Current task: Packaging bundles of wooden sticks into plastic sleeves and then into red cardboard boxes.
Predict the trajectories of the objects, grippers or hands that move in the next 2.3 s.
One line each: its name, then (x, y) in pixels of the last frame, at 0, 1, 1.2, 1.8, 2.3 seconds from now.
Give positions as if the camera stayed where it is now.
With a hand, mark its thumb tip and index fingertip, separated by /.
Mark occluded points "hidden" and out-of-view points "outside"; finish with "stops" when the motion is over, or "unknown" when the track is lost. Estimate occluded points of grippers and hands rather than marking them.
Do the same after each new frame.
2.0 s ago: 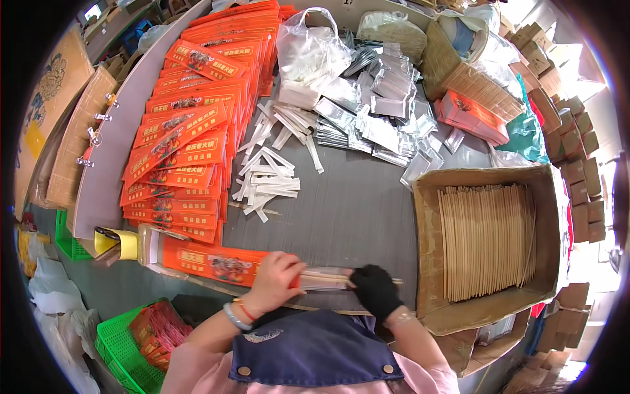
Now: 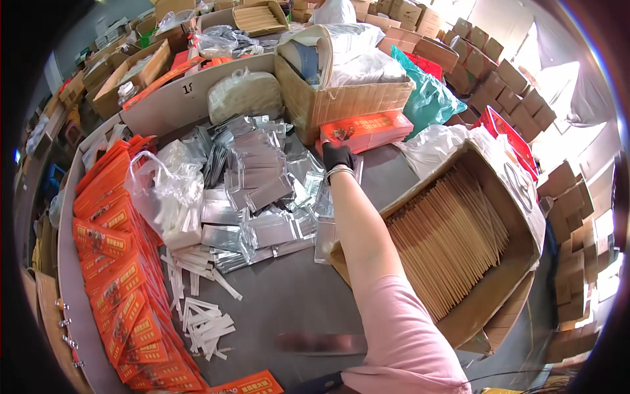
stack of red printed sleeves: (366, 128) (371, 129) (347, 127) (266, 378) (269, 388)
right hand: (321, 142)/(342, 150) (348, 123)/(362, 135) (344, 138)/(345, 136) (320, 363)/(311, 347) (358, 371)/(360, 370)

